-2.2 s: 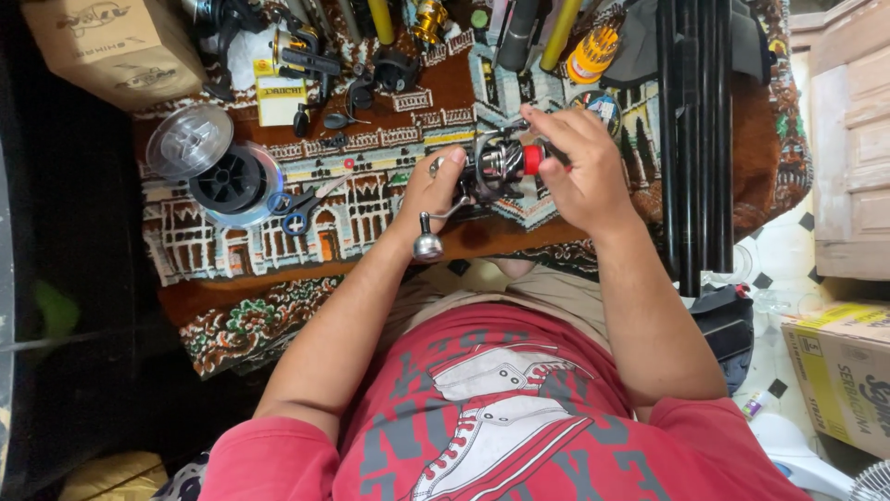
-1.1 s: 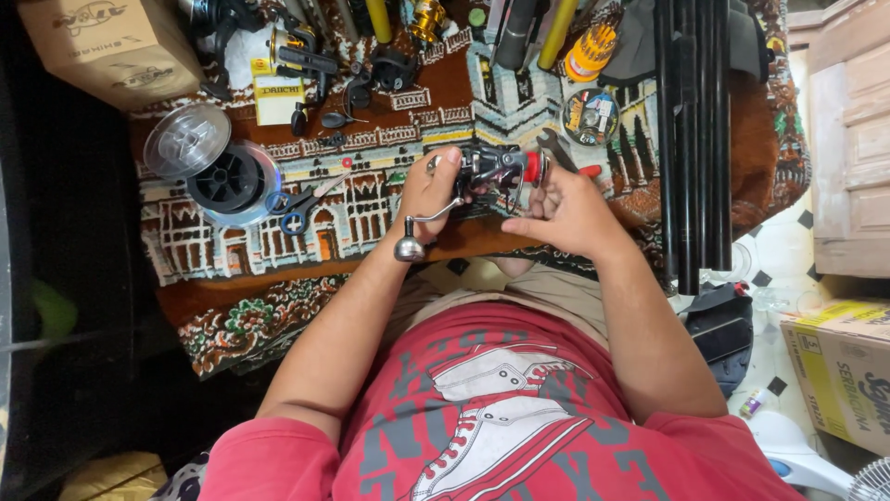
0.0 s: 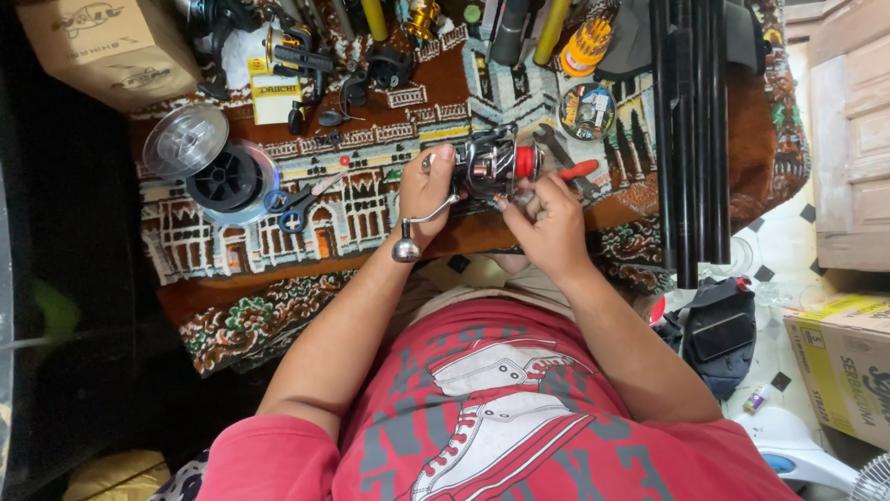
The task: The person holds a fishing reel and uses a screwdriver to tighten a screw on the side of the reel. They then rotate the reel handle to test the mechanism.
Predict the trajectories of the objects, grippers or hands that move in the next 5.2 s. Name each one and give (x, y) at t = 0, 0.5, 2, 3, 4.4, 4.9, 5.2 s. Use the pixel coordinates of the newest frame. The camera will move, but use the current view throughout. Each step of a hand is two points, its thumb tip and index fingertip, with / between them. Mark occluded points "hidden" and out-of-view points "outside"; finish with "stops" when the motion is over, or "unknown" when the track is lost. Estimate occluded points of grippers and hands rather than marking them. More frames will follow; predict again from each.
silver spinning reel with red spool: (485, 164) (479, 166) (466, 155) (466, 159) (482, 177) (486, 177) (470, 175)
left hand: (447, 145)/(461, 174) (437, 145)/(455, 170) (417, 130)/(448, 156) (416, 139)/(449, 159) (446, 162)/(456, 185) (449, 163)/(460, 180) (406, 150)/(455, 183)
right hand: (506, 204)/(516, 189) (498, 204)/(513, 194) (529, 174)/(526, 187) (483, 214)/(514, 139) (525, 149)/(520, 142) (515, 165)/(514, 150) (493, 201)/(526, 210)

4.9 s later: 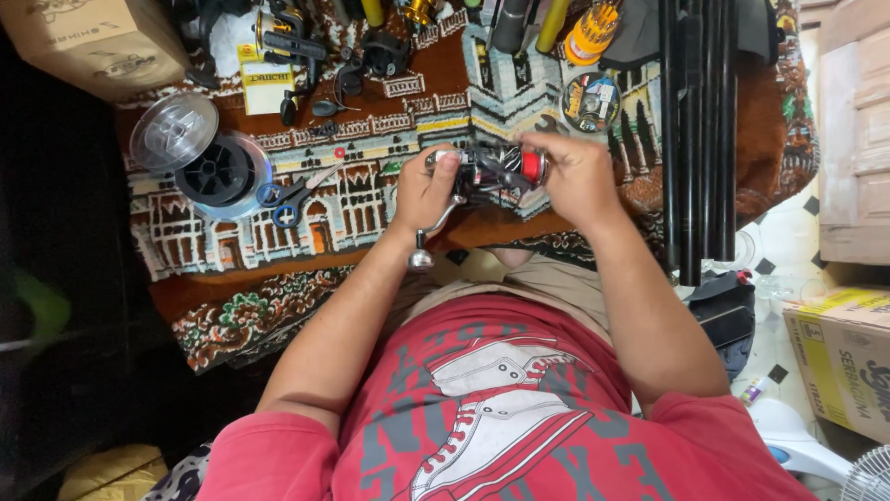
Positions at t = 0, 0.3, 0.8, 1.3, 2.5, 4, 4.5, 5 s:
silver spinning reel with red spool: (489, 168) (473, 166) (479, 138) (481, 137) (475, 125) (481, 138) (472, 133) (481, 138)
left hand: (451, 153)/(462, 170) (407, 140)/(457, 174) (478, 188)/(436, 130) (500, 190)/(469, 174) (477, 160)/(465, 190) (480, 170)/(462, 196) (469, 167)/(458, 196) (477, 168)/(463, 196)
right hand: (519, 156)/(518, 140) (497, 194)/(531, 202) (503, 162)/(513, 164) (501, 171)/(509, 165) (503, 165)/(515, 149) (544, 108)/(541, 106) (498, 153)/(507, 141) (532, 144)/(542, 144)

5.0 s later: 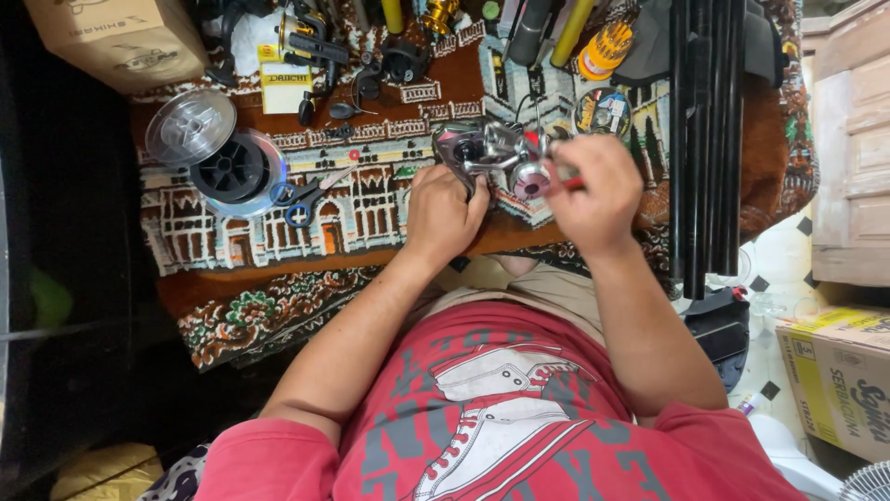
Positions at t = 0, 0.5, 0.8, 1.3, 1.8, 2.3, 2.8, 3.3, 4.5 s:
small black screwdriver: hidden hidden hidden hidden hidden (534, 177) (571, 135) (532, 198) (558, 182)
right hand: (542, 155)/(551, 156) (511, 168)/(521, 167) (520, 181)/(532, 171) (523, 138)/(537, 101) (512, 185)/(529, 173) (518, 158)/(523, 167) (547, 116)/(546, 113) (504, 190)/(520, 184) (523, 163)/(537, 158)

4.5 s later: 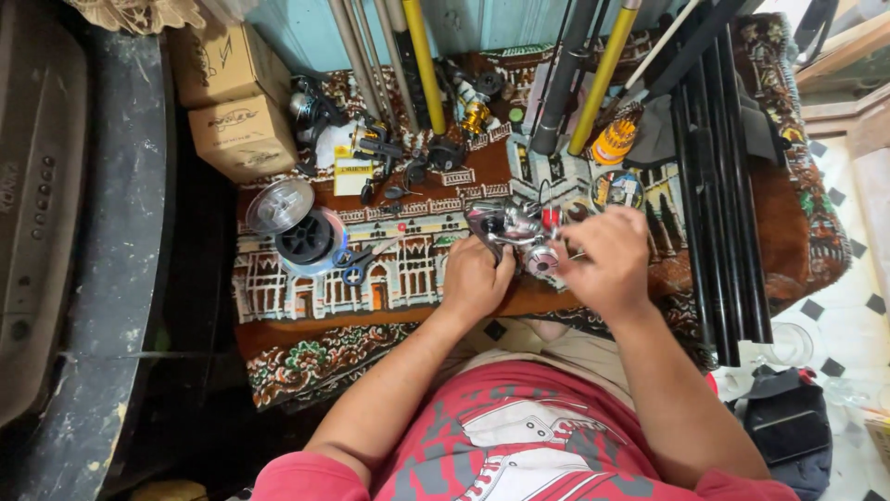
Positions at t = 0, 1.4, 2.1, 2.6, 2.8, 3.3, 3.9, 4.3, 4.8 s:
small black screwdriver: (574, 253) (554, 263) (568, 251) (579, 241) (594, 210) (557, 270) (554, 269) (596, 202) (545, 276)
right hand: (543, 238)/(556, 234) (535, 256)/(544, 252) (546, 220)/(550, 227) (550, 224)/(558, 225) (557, 199)/(562, 197) (535, 257)/(547, 251) (530, 264)/(541, 255) (570, 196)/(570, 187) (527, 258)/(534, 262)

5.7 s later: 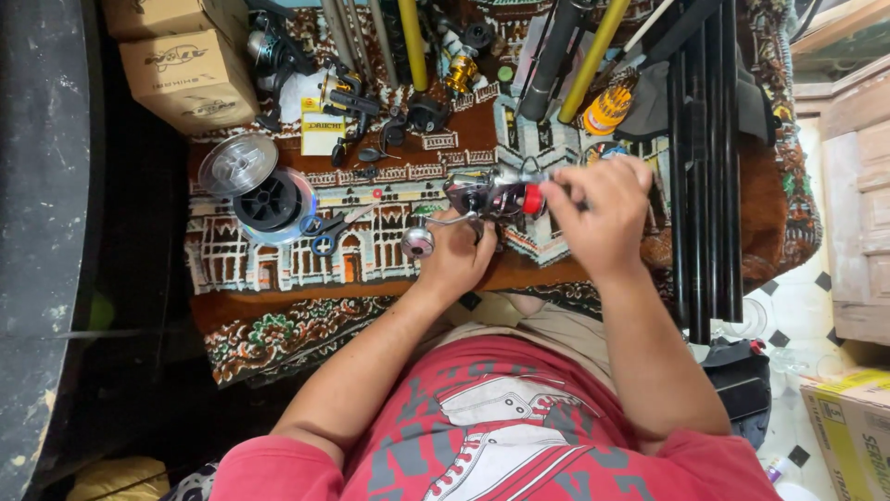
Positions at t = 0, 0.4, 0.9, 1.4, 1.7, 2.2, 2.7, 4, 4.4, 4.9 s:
small black screwdriver: (573, 199) (535, 240) (555, 198) (573, 196) (554, 221) (548, 244) (551, 220) (576, 176) (547, 227) (544, 233)
right hand: (543, 181)/(552, 184) (509, 232)/(532, 234) (525, 193)/(527, 189) (552, 177)/(558, 182) (531, 206)/(538, 206) (523, 228)/(538, 220) (530, 208)/(526, 206) (544, 169)/(550, 165) (525, 217)/(542, 226) (527, 219)/(539, 228)

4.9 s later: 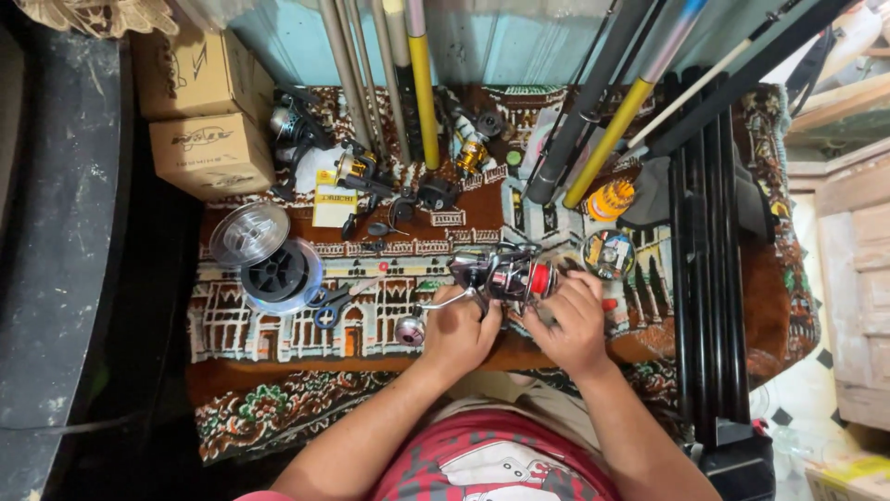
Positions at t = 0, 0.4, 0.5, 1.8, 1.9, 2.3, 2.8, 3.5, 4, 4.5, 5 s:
silver spinning reel with red spool: (503, 276) (504, 273) (504, 273) (502, 265) (504, 264) (505, 259) (503, 260) (499, 259) (491, 253) (493, 259) (493, 261)
small black screwdriver: (542, 315) (543, 315) (542, 314) (538, 308) (540, 308) (538, 306) (535, 302) (535, 303) (528, 300) stops
left hand: (504, 301)/(484, 328) (503, 301)/(482, 327) (508, 300)/(483, 327) (496, 296)/(486, 317) (496, 296)/(489, 313) (494, 293)/(478, 315) (494, 291)/(488, 297) (495, 295)/(478, 316) (491, 287)/(473, 311) (491, 296)/(472, 323) (491, 298)/(472, 320)
right hand: (526, 300)/(538, 309) (522, 306)/(534, 303) (520, 306)/(532, 301) (522, 302)/(530, 293) (523, 301)/(531, 292) (523, 298)/(531, 292) (522, 294)/(528, 288) (516, 297)/(527, 288) (510, 292)/(522, 289) stops

